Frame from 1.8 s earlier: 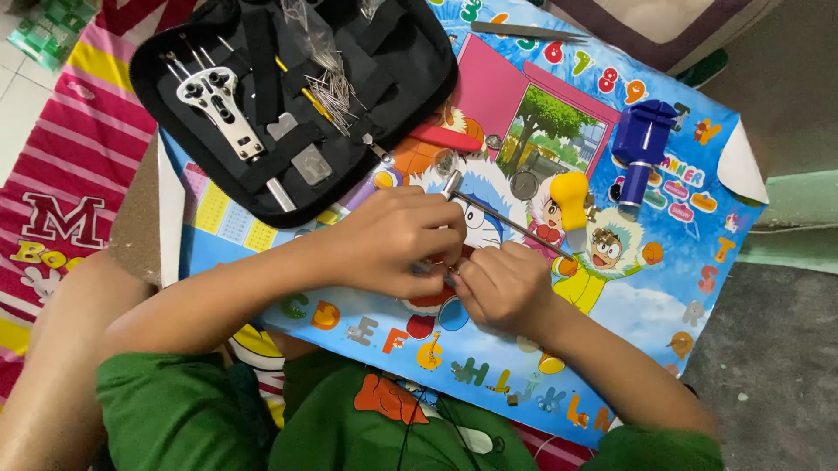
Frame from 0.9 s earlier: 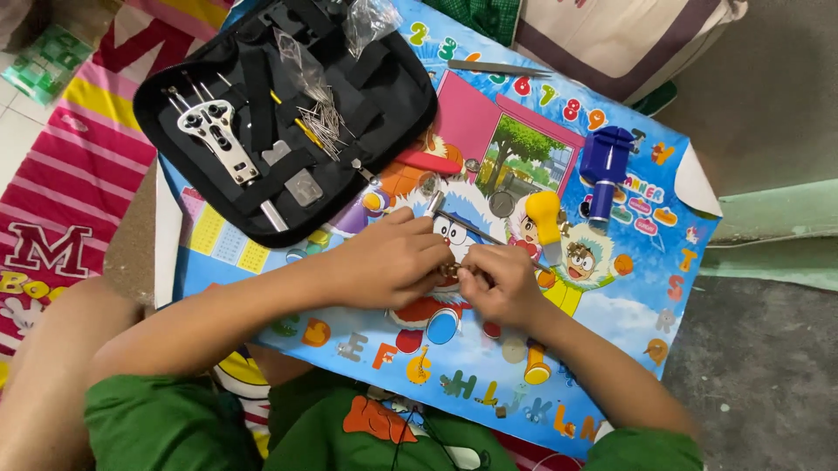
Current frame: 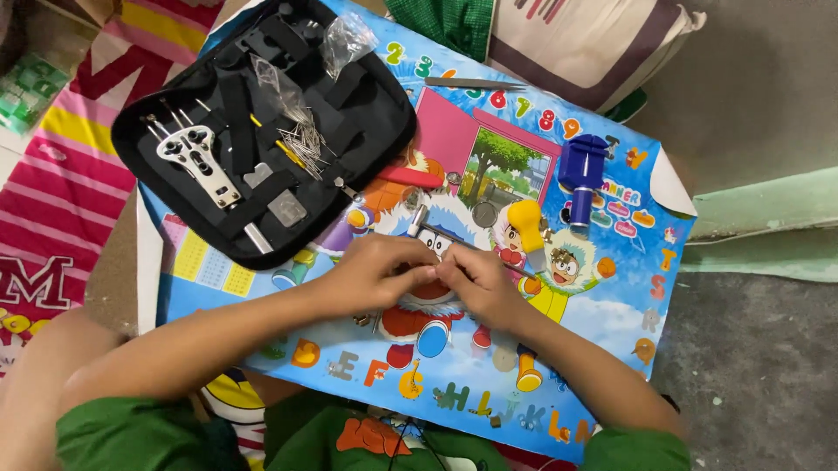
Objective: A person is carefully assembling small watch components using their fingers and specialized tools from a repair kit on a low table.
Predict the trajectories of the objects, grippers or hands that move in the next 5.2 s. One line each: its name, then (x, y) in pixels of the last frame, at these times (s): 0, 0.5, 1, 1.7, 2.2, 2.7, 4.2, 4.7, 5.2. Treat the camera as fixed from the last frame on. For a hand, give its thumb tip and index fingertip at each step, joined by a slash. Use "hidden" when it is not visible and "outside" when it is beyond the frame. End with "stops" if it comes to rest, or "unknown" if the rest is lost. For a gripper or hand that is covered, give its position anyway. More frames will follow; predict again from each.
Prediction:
gold metal watch with link band: (432, 267) (433, 272) (437, 282) (438, 293) (440, 285) (445, 278) (422, 238) (429, 248) (434, 263)
left hand: (437, 269)/(438, 273) (436, 269)/(448, 277) (439, 271)/(449, 274) (441, 283)/(444, 288) (440, 277)/(445, 279) (444, 270)/(446, 271) (429, 243)/(432, 230) (430, 255)/(439, 243) (431, 269)/(436, 260)
right hand: (440, 263)/(449, 284) (441, 263)/(449, 288) (442, 269)/(453, 294) (440, 288)/(450, 307) (443, 281)/(452, 303) (451, 276)/(459, 302) (450, 260)/(454, 267) (448, 255)/(442, 251) (452, 267)/(446, 263)

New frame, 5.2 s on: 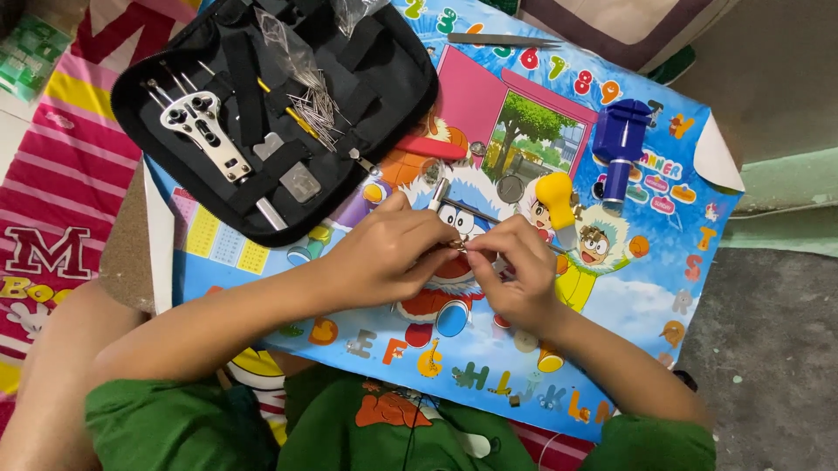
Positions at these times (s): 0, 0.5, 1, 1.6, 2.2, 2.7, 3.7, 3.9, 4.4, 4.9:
gold metal watch with link band: (454, 245) (455, 251) (452, 253) (447, 253) (450, 263) (448, 235) (451, 253) (451, 252) (427, 247) (427, 247)
left hand: (451, 252)/(457, 242) (448, 253)/(450, 249) (446, 258)/(447, 254) (447, 266)/(450, 259) (446, 270)/(447, 264) (438, 232)/(423, 240) (455, 258)/(454, 255) (453, 249)/(452, 251) (429, 204)/(425, 204) (416, 198)/(406, 199)
right hand: (473, 248)/(468, 245) (464, 250)/(460, 250) (461, 246)/(457, 251) (453, 251)/(448, 239) (467, 252)/(463, 254) (492, 242)/(482, 242) (466, 258)/(471, 246) (469, 257)/(469, 251) (488, 222)/(489, 213) (507, 221)/(509, 220)

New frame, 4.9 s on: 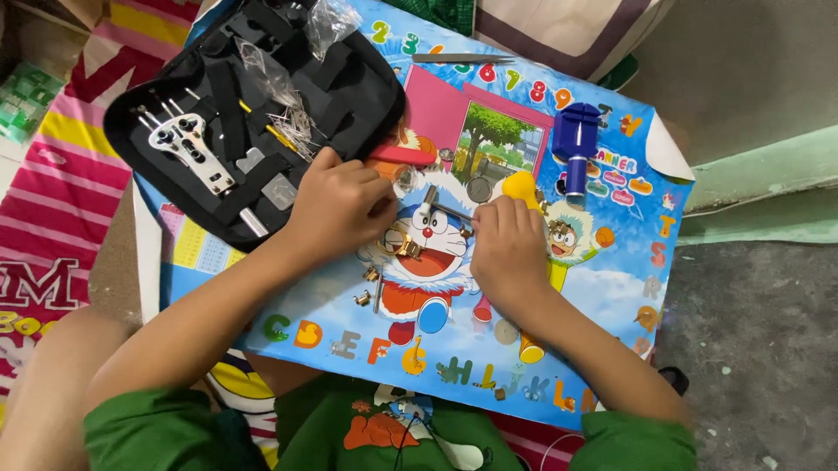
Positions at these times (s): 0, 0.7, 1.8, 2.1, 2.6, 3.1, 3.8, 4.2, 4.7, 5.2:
small metal watchmaker's hammer: (469, 220) (459, 219) (458, 224) (449, 234) (454, 223) (454, 228) (451, 229) stops
right hand: (479, 219)/(481, 219) (463, 222)/(459, 219) (464, 224)/(458, 223) (451, 233)/(446, 232) (457, 224)/(452, 221) (456, 227)/(451, 224) (453, 226)/(449, 226) stops

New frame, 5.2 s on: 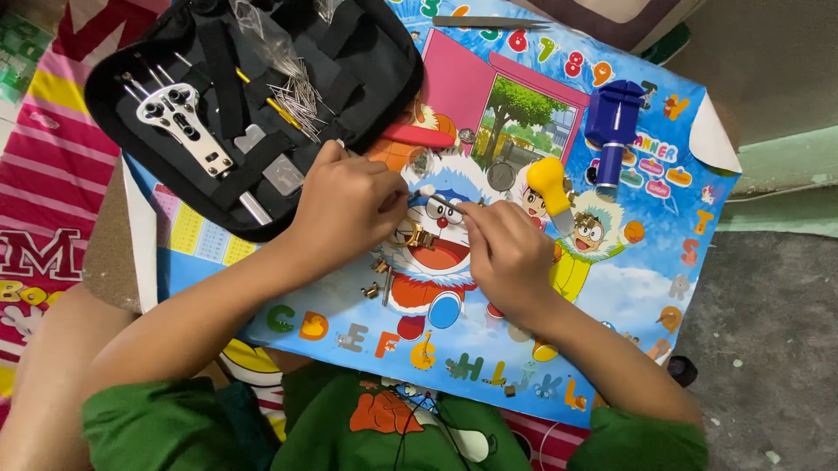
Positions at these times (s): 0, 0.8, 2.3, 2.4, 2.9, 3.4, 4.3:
left hand: (399, 195)/(398, 193) (398, 196)/(400, 194) (394, 198)/(399, 196) (395, 200)/(400, 196) (402, 206)/(400, 198) (410, 203)/(406, 196) (439, 240)/(443, 236)
right hand: (468, 217)/(460, 210) (471, 212)/(465, 206) (464, 219)/(459, 212) (469, 216)/(463, 209) (472, 214)/(468, 207) (487, 210)/(472, 195) (450, 244)/(454, 233)

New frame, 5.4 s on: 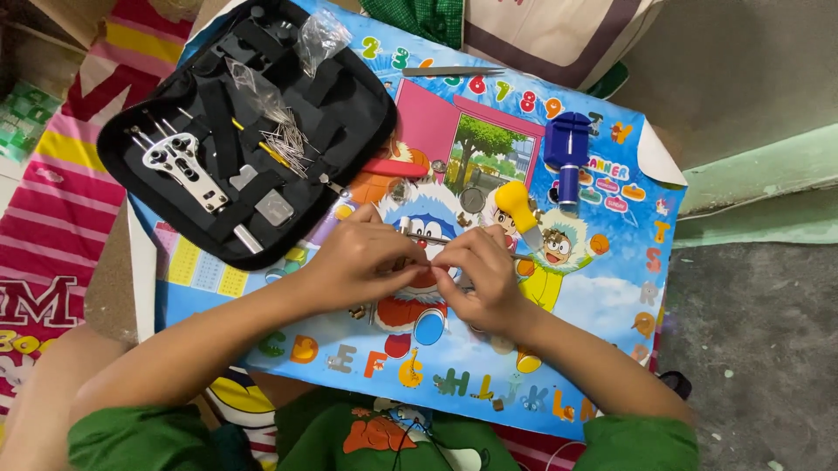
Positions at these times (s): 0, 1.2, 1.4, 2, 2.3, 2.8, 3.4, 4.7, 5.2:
gold metal watch with link band: (403, 264) hidden hidden hidden hidden hidden hidden (423, 277) (424, 276)

